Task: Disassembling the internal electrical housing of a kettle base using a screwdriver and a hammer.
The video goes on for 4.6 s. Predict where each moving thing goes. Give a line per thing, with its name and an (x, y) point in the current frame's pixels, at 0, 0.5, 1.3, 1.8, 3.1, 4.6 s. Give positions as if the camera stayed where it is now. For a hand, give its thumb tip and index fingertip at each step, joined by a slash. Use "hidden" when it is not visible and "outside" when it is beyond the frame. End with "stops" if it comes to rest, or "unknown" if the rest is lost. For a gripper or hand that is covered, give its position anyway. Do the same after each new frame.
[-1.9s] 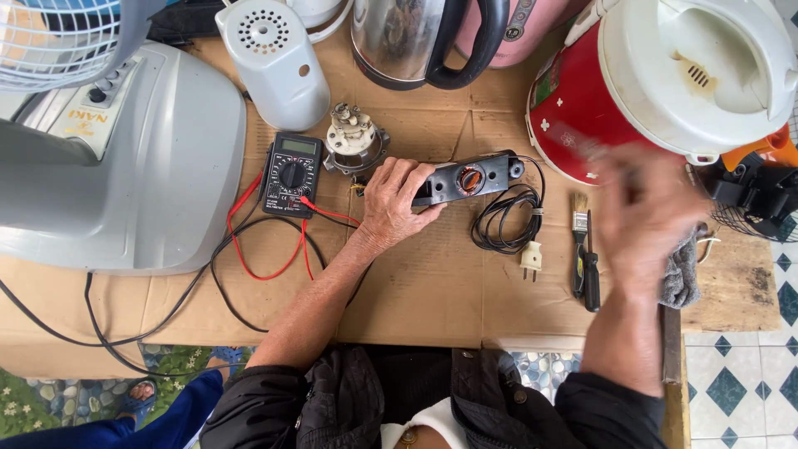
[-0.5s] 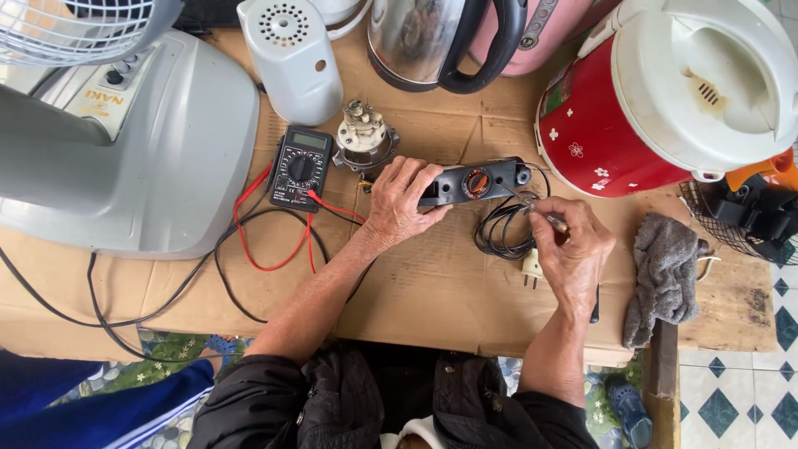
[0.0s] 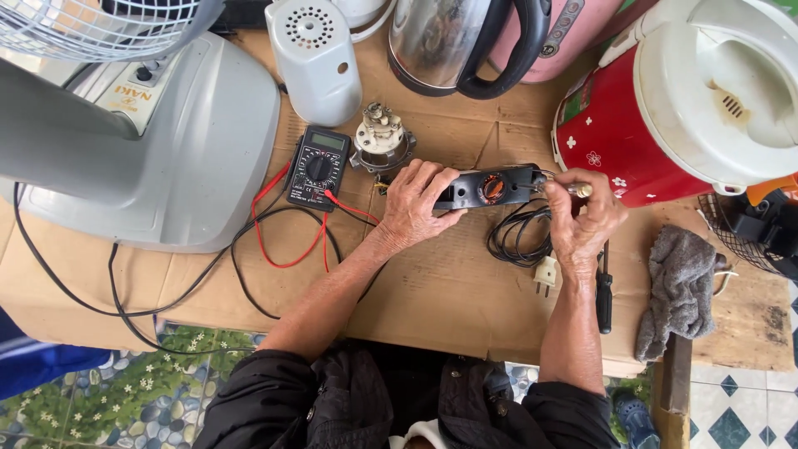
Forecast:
black rectangular electrical housing: (476, 188) (478, 188) (477, 192) (477, 188) (520, 186) (502, 173)
clear-handled screwdriver: (567, 187) (572, 211) (566, 213) (565, 209) (574, 224) (550, 216)
left hand: (459, 204)/(457, 174) (461, 205)/(459, 174) (460, 200)/(468, 171) (457, 205)/(466, 169) (507, 193)/(530, 171) (500, 151)/(516, 150)
right hand: (548, 181)/(561, 177) (551, 195)/(562, 196) (547, 199)/(559, 200) (557, 201)/(567, 203) (550, 207)/(566, 210) (526, 208)/(537, 203)

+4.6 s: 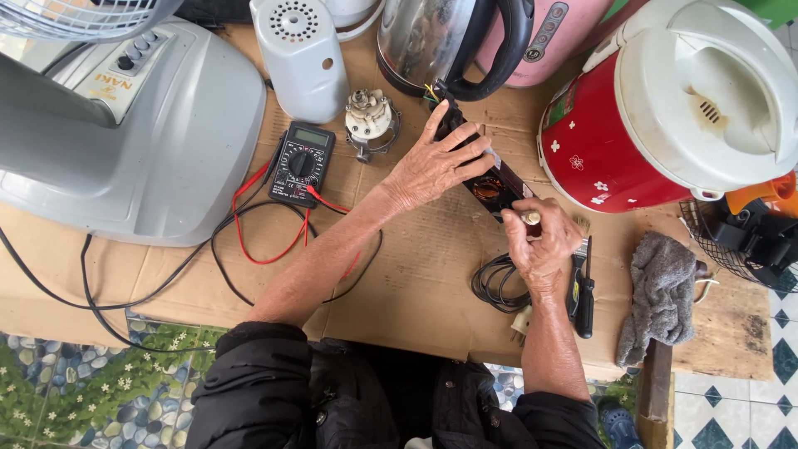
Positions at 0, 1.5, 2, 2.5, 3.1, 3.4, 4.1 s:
black rectangular electrical housing: (484, 175) (459, 190) (462, 188) (467, 196) (451, 189) stops
clear-handled screwdriver: (530, 218) (489, 206) stops
round white and metal motor part: (370, 121) (358, 121) (341, 125) stops
left hand: (482, 153)/(498, 152) (415, 133)/(417, 128) (394, 154)/(401, 125) (454, 217)/(480, 175) (433, 205)/(436, 162) (429, 206)/(429, 159) (429, 141)/(404, 89)
right hand: (506, 210)/(518, 205) (471, 209)/(493, 213) (471, 210)/(490, 209) (471, 214)/(486, 209) (471, 215)/(481, 207) stops

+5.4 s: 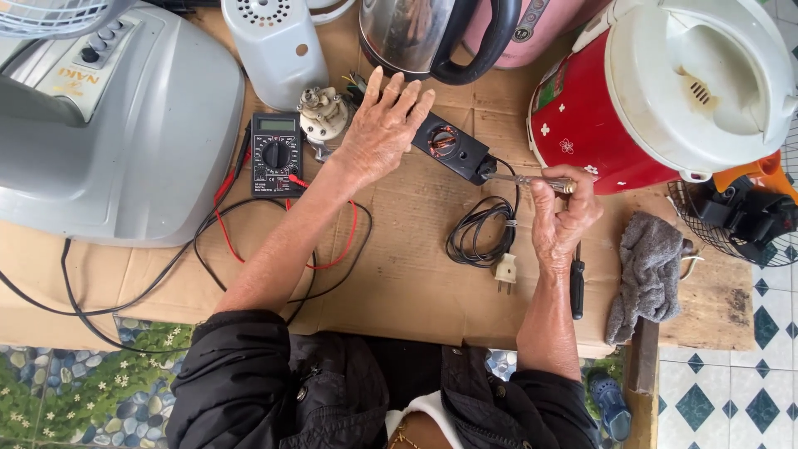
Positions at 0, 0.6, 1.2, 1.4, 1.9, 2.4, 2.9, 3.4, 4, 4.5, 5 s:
black rectangular electrical housing: (436, 138) (436, 155) (433, 164) (434, 165) (441, 158) stops
clear-handled screwdriver: (536, 182) (507, 193) (510, 200) (507, 195) (499, 159) (493, 163) (481, 169) (479, 174) (531, 196) stops
left hand: (400, 137)/(429, 93) (418, 177)/(433, 129) (418, 192)/(438, 140) (421, 192)/(439, 140) (426, 187)/(445, 135) (421, 189)/(440, 138) (421, 188)/(440, 139) (422, 189)/(440, 138) (420, 190)/(439, 138) (421, 189)/(439, 139) (433, 189)/(463, 138)
right hand: (537, 177)/(551, 172) (503, 194)/(513, 183) (500, 203)/(512, 193) (489, 195)/(501, 183) (479, 158)/(496, 147) (477, 172)/(484, 157) (464, 171)/(471, 163) (459, 173)/(469, 166) (519, 193)/(536, 189) (517, 195)/(532, 192) (512, 187)/(531, 186)

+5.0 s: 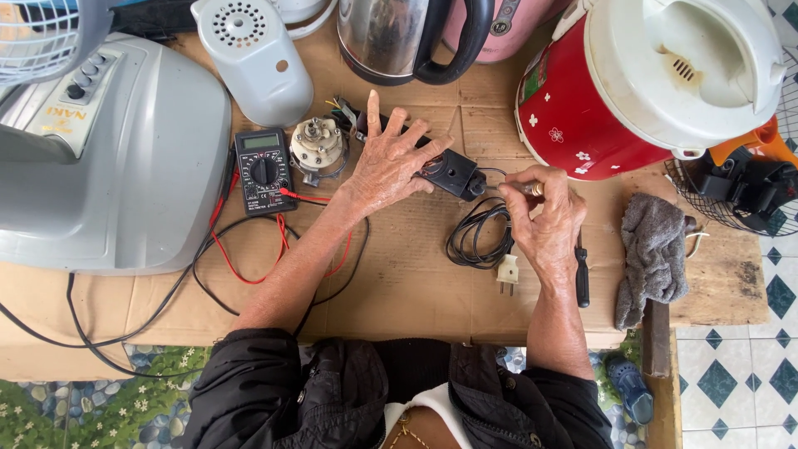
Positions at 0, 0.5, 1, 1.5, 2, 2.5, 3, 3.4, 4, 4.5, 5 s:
black rectangular electrical housing: (430, 165) (431, 164) (428, 163) (427, 159) (430, 159) (429, 161) (429, 155) (429, 157) (431, 153) (455, 158) (447, 158)
clear-handled screwdriver: (521, 188) (487, 163) (490, 165) (477, 161) (475, 148) (483, 152) (490, 142) (473, 207) (552, 216) (488, 236) (491, 236)
coiled black power cord with white plug: (480, 233) (480, 233) (480, 233) (480, 233) (480, 233) (480, 233) (480, 233) (483, 247) (528, 203) (543, 207) (543, 207)
black-handled screwdriver: (582, 269) (582, 269) (582, 269) (582, 269) (582, 269) (582, 269) (582, 269) (582, 269) (582, 269) (582, 269) (600, 250)
left hand: (425, 190)/(449, 138) (426, 190)/(447, 138) (426, 194)/(432, 144) (432, 186)/(439, 138) (435, 184)/(439, 135) (439, 184)/(439, 134) (431, 179)/(439, 133) (419, 179)/(440, 137) (414, 176)/(418, 119) (444, 179)/(437, 127) (439, 173)/(430, 126)
right hand: (502, 183)/(520, 180) (467, 165)/(484, 154) (469, 170)/(482, 158) (459, 170)/(467, 156) (452, 159)/(463, 144) (463, 161)/(473, 146) (468, 154)/(477, 137) (455, 226)/(456, 214) (534, 208)/(540, 195) (489, 270)/(480, 241) (590, 261)/(609, 253)

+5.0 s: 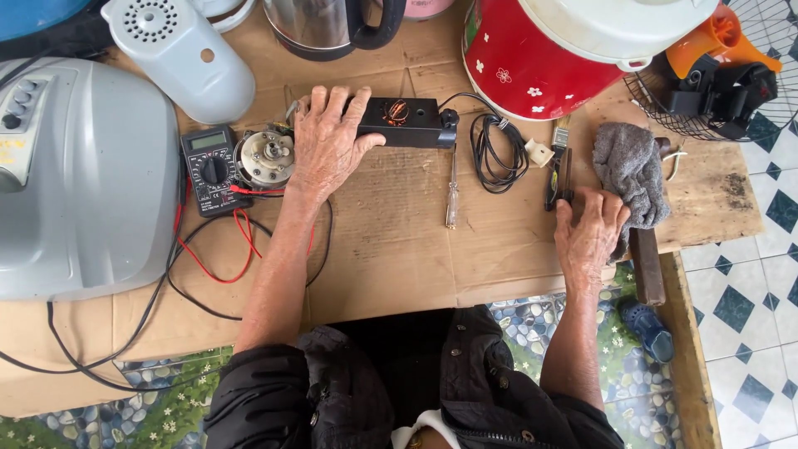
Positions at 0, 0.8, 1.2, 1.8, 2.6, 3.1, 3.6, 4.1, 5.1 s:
rusty claw hammer: (645, 244) (645, 244) (645, 244) (645, 244) (645, 244) (645, 244) (646, 242) (734, 182) (460, 181)
black-handled screwdriver: (569, 187) (567, 192) (564, 203) (557, 191) (556, 198) stops
small paintbrush: (556, 160) (556, 160) (556, 160) (556, 160) (558, 139) (552, 159) stops
left hand: (387, 138)/(367, 91) (371, 142)/(359, 90) (372, 144)/(358, 91) (373, 145)/(356, 94) (375, 145)/(356, 96) (373, 143)/(357, 95) (373, 145)/(359, 95) (366, 150)/(358, 95) (362, 147)/(351, 94)
right hand: (564, 202)/(580, 190) (558, 202)/(577, 189) (628, 217)/(658, 204) (553, 208)/(551, 184) (523, 172)/(535, 151) (645, 236)/(670, 214) (633, 253)/(651, 243) (714, 250)/(731, 248) (475, 229)/(472, 210)

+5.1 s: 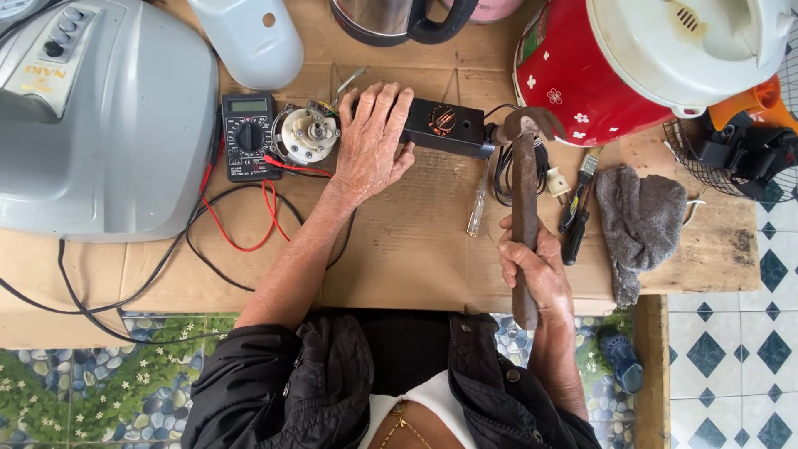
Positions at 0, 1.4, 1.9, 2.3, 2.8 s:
rusty claw hammer: (525, 206) (483, 196) (505, 178) (483, 171) (437, 166)
left hand: (404, 144)/(408, 91) (400, 146)/(402, 92) (398, 150)/(401, 95) (398, 151)/(395, 90) (398, 146)/(390, 93)
right hand: (503, 245)/(502, 226) (483, 247)/(480, 224) (495, 231)/(493, 209) (477, 218)/(474, 199) (434, 209)/(433, 190)

